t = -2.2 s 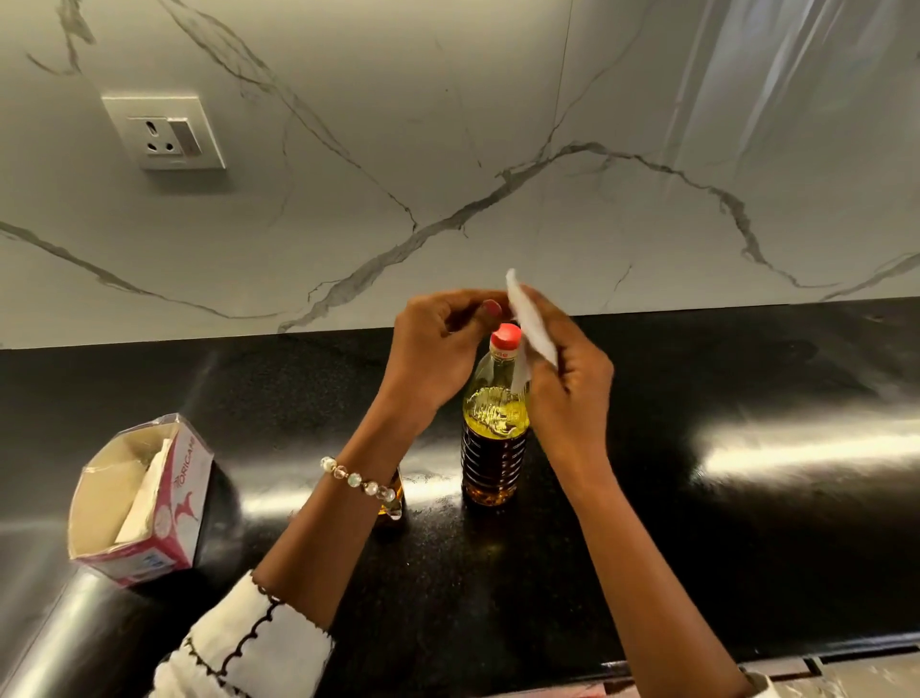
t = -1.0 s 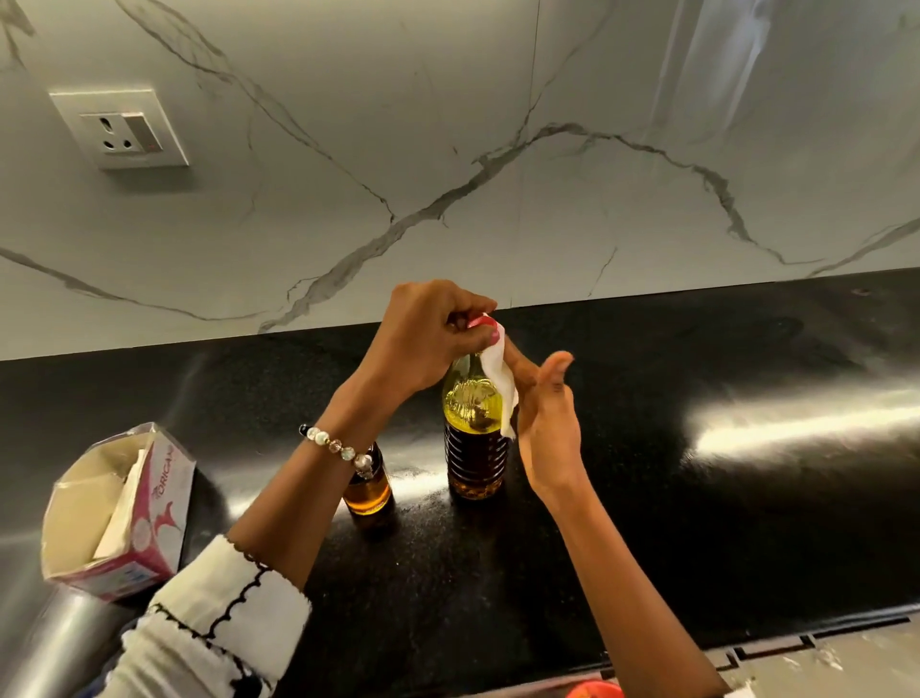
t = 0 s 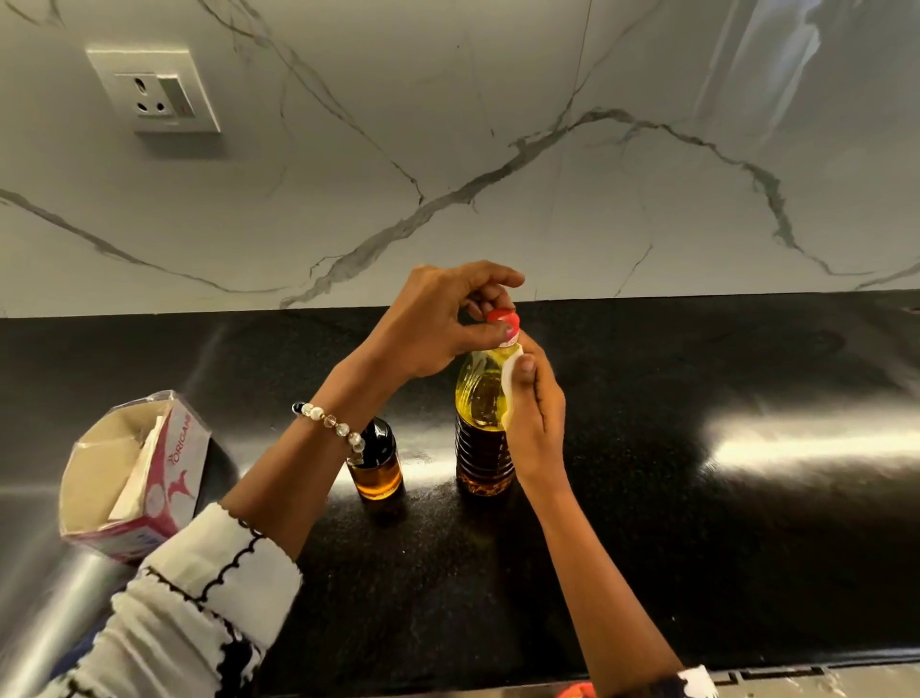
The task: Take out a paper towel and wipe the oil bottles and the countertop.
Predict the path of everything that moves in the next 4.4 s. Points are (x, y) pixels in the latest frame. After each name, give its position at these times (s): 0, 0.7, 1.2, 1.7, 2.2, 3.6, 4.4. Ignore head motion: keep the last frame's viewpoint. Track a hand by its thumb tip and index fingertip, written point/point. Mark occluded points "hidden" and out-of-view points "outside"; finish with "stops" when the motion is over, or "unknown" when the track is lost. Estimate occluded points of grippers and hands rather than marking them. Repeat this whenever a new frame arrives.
large oil bottle with red cap: (483, 413) (484, 407) (478, 407) (474, 408) (475, 404) (460, 412) (448, 414)
white paper towel: (509, 376) (510, 420) (509, 359) (508, 347) (516, 356) (506, 378) (483, 439)
left hand: (515, 326)/(519, 271) (510, 321)/(523, 287) (503, 319)/(512, 295) (501, 322)/(511, 298) (487, 325)/(511, 299) (483, 335)/(469, 305) (466, 319)/(451, 290)
right hand: (527, 350)/(501, 329) (540, 381)/(523, 365) (527, 344)/(513, 325) (523, 338)/(502, 328) (528, 354)/(506, 343) (491, 380)/(460, 393) (498, 388)/(471, 377)

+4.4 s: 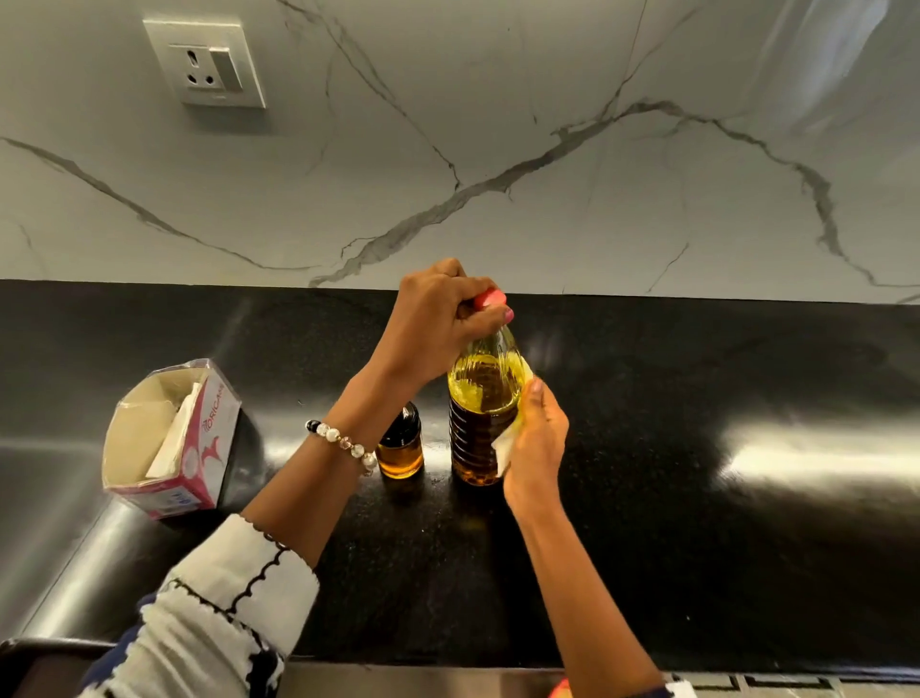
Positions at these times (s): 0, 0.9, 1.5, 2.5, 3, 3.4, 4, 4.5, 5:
large oil bottle with red cap: (484, 399) (483, 375) (473, 364) (475, 398) (483, 403) (481, 409) (484, 406) (487, 398) (476, 393)
white paper towel: (512, 427) (518, 302) (503, 317) (493, 474) (520, 363) (525, 444) (551, 419) (578, 390) (505, 330)
left hand: (508, 307)/(494, 277) (517, 268)/(484, 291) (485, 252)/(449, 281) (492, 309)/(482, 282) (508, 316)/(502, 285) (502, 328)/(502, 297) (523, 313)/(480, 321) (508, 315)/(509, 286) (487, 295)/(481, 278)
right hand: (530, 378)/(504, 366) (533, 323)/(507, 317) (511, 336)/(504, 317) (529, 392)/(481, 420) (549, 338)/(480, 356) (537, 420)/(518, 417) (554, 388)/(538, 395) (585, 365)/(598, 364) (500, 358)/(491, 339)

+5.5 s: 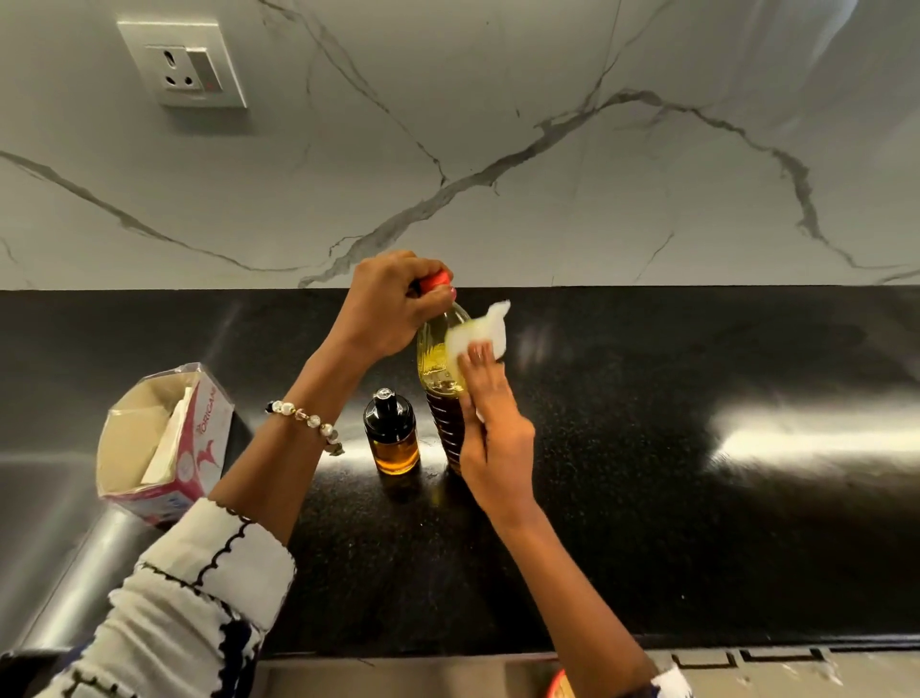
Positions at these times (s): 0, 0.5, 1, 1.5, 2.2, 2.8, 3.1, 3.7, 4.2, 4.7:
large oil bottle with red cap: (447, 380) (456, 383) (457, 374) (481, 370) (469, 358) (460, 337) (474, 333) (517, 359) (580, 379) (606, 381)
white paper towel: (477, 335) (488, 361) (490, 357) (516, 366) (533, 409) (522, 440) (561, 400) (610, 443) (649, 457) (547, 490)
left hand: (453, 285)/(449, 265) (438, 295)/(438, 272) (444, 281)/(431, 274) (494, 294)/(461, 274) (515, 378)/(473, 350) (503, 338)/(458, 327) (522, 342)/(474, 325) (562, 388)/(513, 357) (622, 432)/(566, 364) (489, 423)/(497, 429)
right hand: (466, 399)/(469, 349) (493, 378)/(482, 355) (490, 365)/(490, 342) (515, 389)/(518, 364) (520, 428)/(524, 411) (554, 419)/(530, 414) (571, 414)/(544, 400) (646, 433)/(628, 433) (653, 424)/(666, 435) (555, 464)/(565, 458)

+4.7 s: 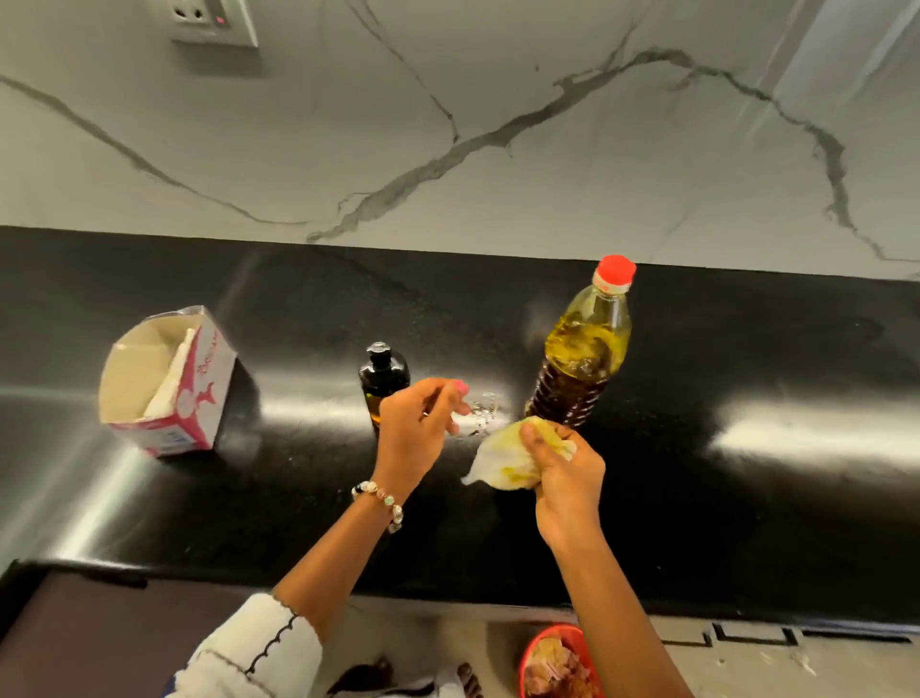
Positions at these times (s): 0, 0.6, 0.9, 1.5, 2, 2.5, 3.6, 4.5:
white paper towel: (512, 453) (393, 346) (370, 358) (362, 342) (381, 328) (333, 360) (365, 366) (372, 351)
small oil spray bottle with black top: (384, 386) (384, 386) (347, 387) (346, 383) (347, 387) (346, 393) (341, 386) (342, 386)
left hand: (456, 386)/(464, 391) (339, 379)/(325, 354) (355, 377)/(344, 344) (355, 373)/(344, 342) (356, 376)/(344, 345) (354, 375)/(346, 355) (347, 373)/(345, 344) (353, 373)/(332, 341)
right hand: (521, 428)/(532, 423) (389, 352)/(388, 347) (366, 391)/(373, 352) (369, 358)/(365, 335) (396, 324)/(382, 298) (343, 355)/(336, 330) (362, 389)/(363, 363) (398, 364)/(373, 349)

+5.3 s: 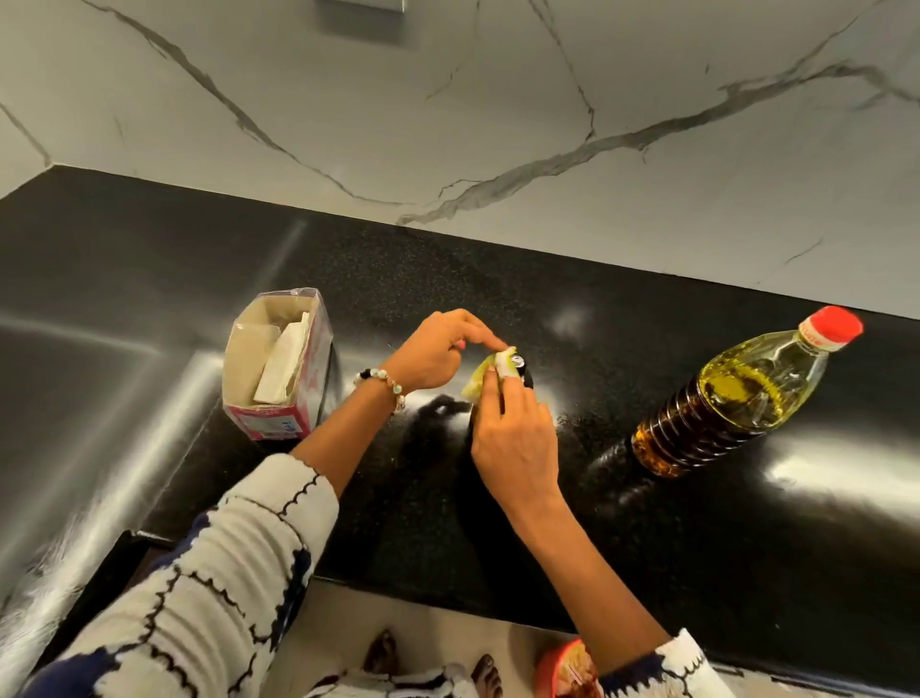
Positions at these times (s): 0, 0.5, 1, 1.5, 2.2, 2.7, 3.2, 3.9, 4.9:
white paper towel: (492, 371) (510, 388) (561, 385) (540, 372) (543, 422) (553, 399) (534, 363) (524, 371) (544, 369)
small oil spray bottle with black top: (513, 386) (513, 407) (519, 409) (520, 409) (520, 406) (527, 410) (532, 412) (534, 411) (543, 412)
left hand: (444, 346)/(499, 346) (465, 356)/(511, 367) (519, 388)/(526, 374) (525, 398)/(525, 374) (518, 391)/(522, 367) (518, 388)/(515, 365) (538, 399)/(518, 370) (535, 388)/(506, 355) (544, 396)/(517, 389)
right hand: (495, 406)/(499, 369) (513, 413)/(513, 382) (551, 399)/(554, 383) (554, 388)/(547, 370) (554, 424)/(557, 391) (558, 395)/(551, 377) (551, 376)/(535, 369) (536, 372)/(521, 375) (567, 375)/(557, 371)

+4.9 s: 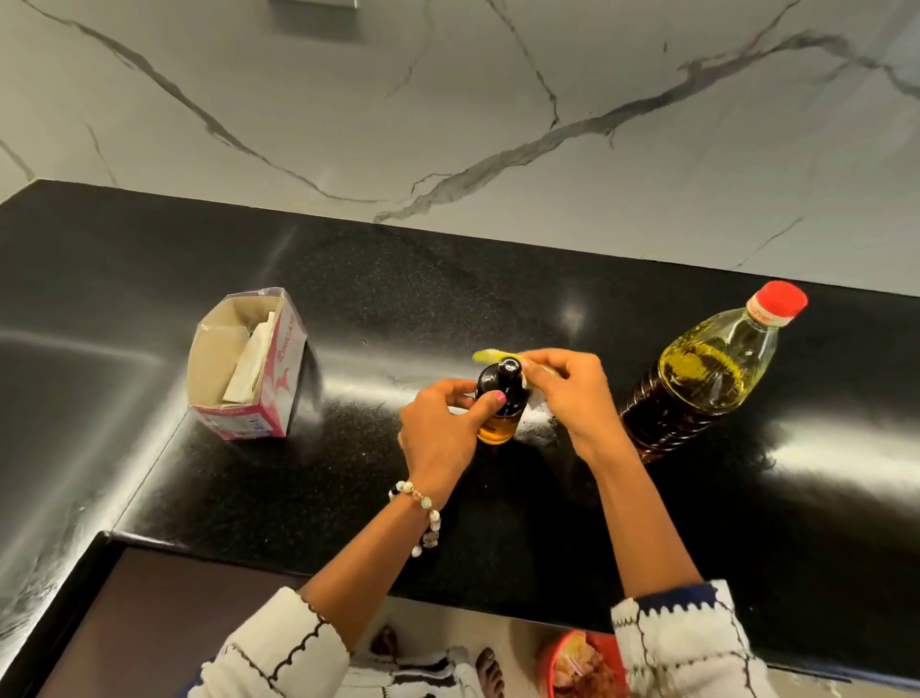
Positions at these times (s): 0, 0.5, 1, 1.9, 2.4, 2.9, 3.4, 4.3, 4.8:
white paper towel: (499, 358) (492, 363) (526, 394) (508, 426) (499, 437) (510, 385) (507, 386) (493, 389) (482, 369)
small oil spray bottle with black top: (500, 402) (497, 405) (497, 405) (484, 411) (484, 402) (484, 399) (479, 401) (467, 403) (464, 400)
left hand: (498, 386)/(475, 380) (495, 388)/(463, 370) (503, 394)/(490, 365) (473, 389)/(471, 362) (480, 393)/(470, 367) (481, 391)/(476, 364) (474, 390)/(478, 368) (457, 397)/(448, 389) (456, 389)/(449, 382)
right hand: (523, 364)/(512, 360) (522, 379)/(500, 356) (522, 410)/(525, 371) (503, 435)/(494, 400) (509, 401)/(486, 394) (502, 387)/(486, 371) (496, 382)/(480, 364) (481, 395)/(465, 379) (478, 367)/(457, 358)

